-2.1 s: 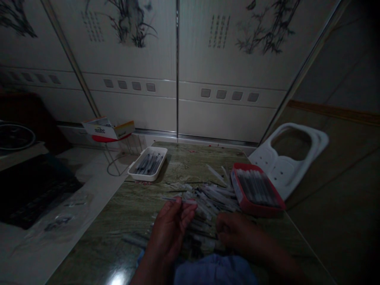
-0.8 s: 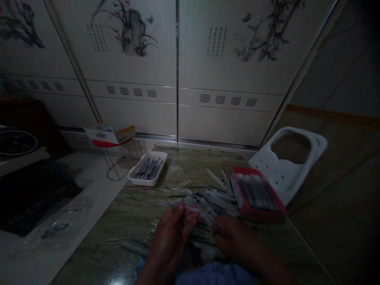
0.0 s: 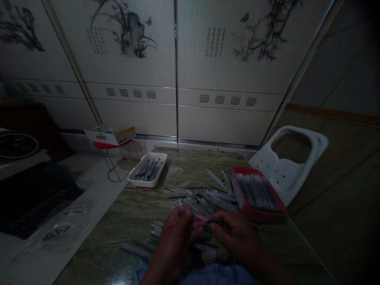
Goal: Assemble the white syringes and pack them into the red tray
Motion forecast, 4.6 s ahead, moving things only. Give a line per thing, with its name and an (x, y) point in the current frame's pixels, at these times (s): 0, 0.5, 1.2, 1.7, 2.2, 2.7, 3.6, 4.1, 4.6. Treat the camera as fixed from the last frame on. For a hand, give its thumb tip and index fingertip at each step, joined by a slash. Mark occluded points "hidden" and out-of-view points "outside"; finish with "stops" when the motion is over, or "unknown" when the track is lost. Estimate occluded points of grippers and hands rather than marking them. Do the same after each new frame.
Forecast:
right hand: (213, 226)/(210, 230) (213, 230)/(214, 235) (212, 225)/(209, 227) (212, 216)/(211, 232) (212, 216)/(212, 228) (212, 217)/(212, 227) (212, 217)/(214, 229) (217, 210)/(217, 229) (217, 210)/(219, 227)

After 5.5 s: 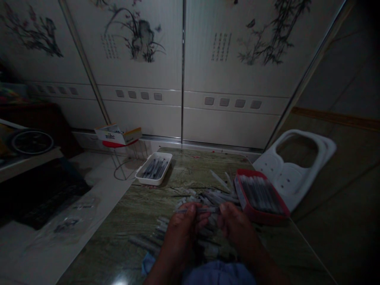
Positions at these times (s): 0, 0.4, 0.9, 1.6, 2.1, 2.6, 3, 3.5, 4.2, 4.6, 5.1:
translucent white syringe barrel: (199, 211) (213, 204) (224, 207) (225, 209) (224, 209) (223, 210) (223, 209) (224, 207) (206, 212) (202, 212) (202, 213)
left hand: (196, 206)/(201, 207) (188, 201)/(193, 202) (189, 212)/(192, 203) (193, 219)/(195, 213) (193, 221)/(199, 218) (194, 219)/(198, 216) (196, 215)/(199, 212) (203, 215)/(204, 216) (190, 202)/(189, 201) stops
right hand: (221, 206)/(219, 220) (227, 203)/(228, 207) (234, 199)/(234, 203) (235, 199)/(235, 204) (235, 199)/(235, 204) (236, 199)/(235, 204) (238, 198)/(236, 204) (243, 197)/(240, 202) (218, 215)/(217, 216) (211, 222)/(205, 218) (210, 222)/(205, 222)

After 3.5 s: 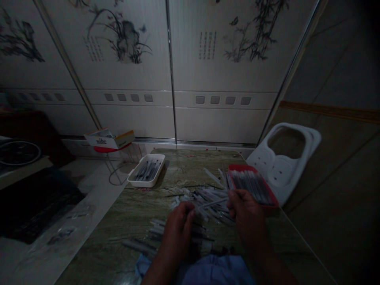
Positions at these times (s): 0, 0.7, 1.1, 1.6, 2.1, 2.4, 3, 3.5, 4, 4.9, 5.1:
translucent white syringe barrel: (214, 203) (197, 209) (193, 210) (193, 210) (194, 211) (193, 211) (232, 187) (241, 187) hidden hidden hidden
left hand: (194, 212)/(196, 213) (180, 201)/(180, 200) (181, 202)/(183, 197) (182, 202)/(183, 199) (182, 203)/(183, 199) (182, 203)/(182, 199) (180, 199)/(177, 194) (177, 200)/(176, 196) (171, 200)/(171, 197) (164, 198)/(166, 197) (164, 198)/(166, 197)
right hand: (231, 191)/(229, 197) (208, 211)/(207, 212) (201, 219)/(196, 215) (199, 219)/(195, 219) (201, 218)/(197, 220) (200, 218)/(196, 219) (239, 191)/(236, 187) (250, 192)/(246, 188) (248, 193)/(247, 192) (215, 227)/(212, 229) (217, 232)/(214, 233)

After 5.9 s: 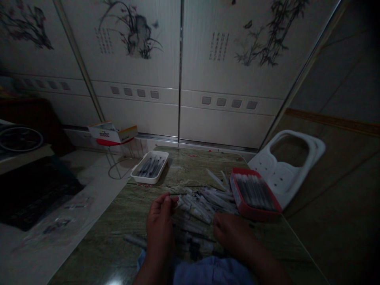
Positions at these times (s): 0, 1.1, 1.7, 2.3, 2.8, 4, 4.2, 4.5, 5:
left hand: (169, 197)/(169, 195) (195, 216)/(198, 214) (198, 227)/(204, 224) (203, 231)/(209, 230) (203, 230)/(208, 230) (175, 204)/(174, 197) (184, 215)/(186, 209) (191, 227)/(198, 222) (192, 226)/(199, 222)
right hand: (219, 228)/(217, 231) (218, 230)/(218, 232) (216, 216)/(217, 220) (226, 206)/(225, 203) (229, 205)/(228, 202) (233, 203)/(233, 199) stops

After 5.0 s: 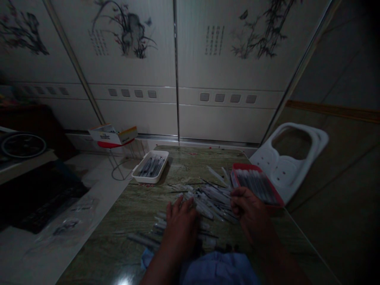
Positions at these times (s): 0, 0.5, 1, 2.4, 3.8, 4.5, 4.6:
thin dark inner rod: (226, 195) (226, 195) (227, 196) (216, 202) (207, 207) hidden hidden
translucent white syringe barrel: hidden hidden hidden (172, 202) (188, 202) (186, 201) (184, 201)
left hand: (194, 223)/(201, 219) (193, 225)/(202, 224) (195, 225)/(205, 224) (160, 200)/(159, 198) (188, 202)/(185, 202) (186, 203)/(184, 203) (184, 202)/(182, 201)
right hand: (233, 199)/(233, 196) (233, 199)/(233, 196) (233, 199)/(233, 196) (222, 209)/(224, 208) (212, 212)/(214, 210) (214, 220)/(214, 222) (218, 227)/(217, 228)

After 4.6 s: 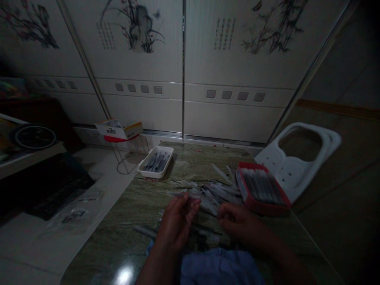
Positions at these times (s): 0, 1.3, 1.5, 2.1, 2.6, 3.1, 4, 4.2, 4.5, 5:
translucent white syringe barrel: (189, 196) (191, 197) (193, 199) (197, 200) (198, 202) (199, 202) (199, 202) (199, 201) (202, 202) (198, 201)
small dark tip piece: hidden hidden (218, 217) (215, 209) (213, 209) (213, 210) (213, 207) stops
left hand: (189, 198)/(187, 197) (191, 198)/(189, 198) (194, 199)/(192, 199) (197, 199)/(195, 200) (200, 200)/(196, 201) (201, 200)/(198, 202) (202, 200)/(196, 201) (202, 200)/(196, 201) (203, 200)/(197, 202) (198, 197)/(196, 199)
right hand: (223, 224)/(222, 224) (222, 230)/(223, 233) (220, 221)/(221, 223) (218, 212)/(219, 214) (218, 211)/(218, 213) (218, 212)/(218, 214) (217, 207)/(217, 214) (217, 206)/(218, 217) (219, 202)/(220, 222) (216, 208)/(214, 212)

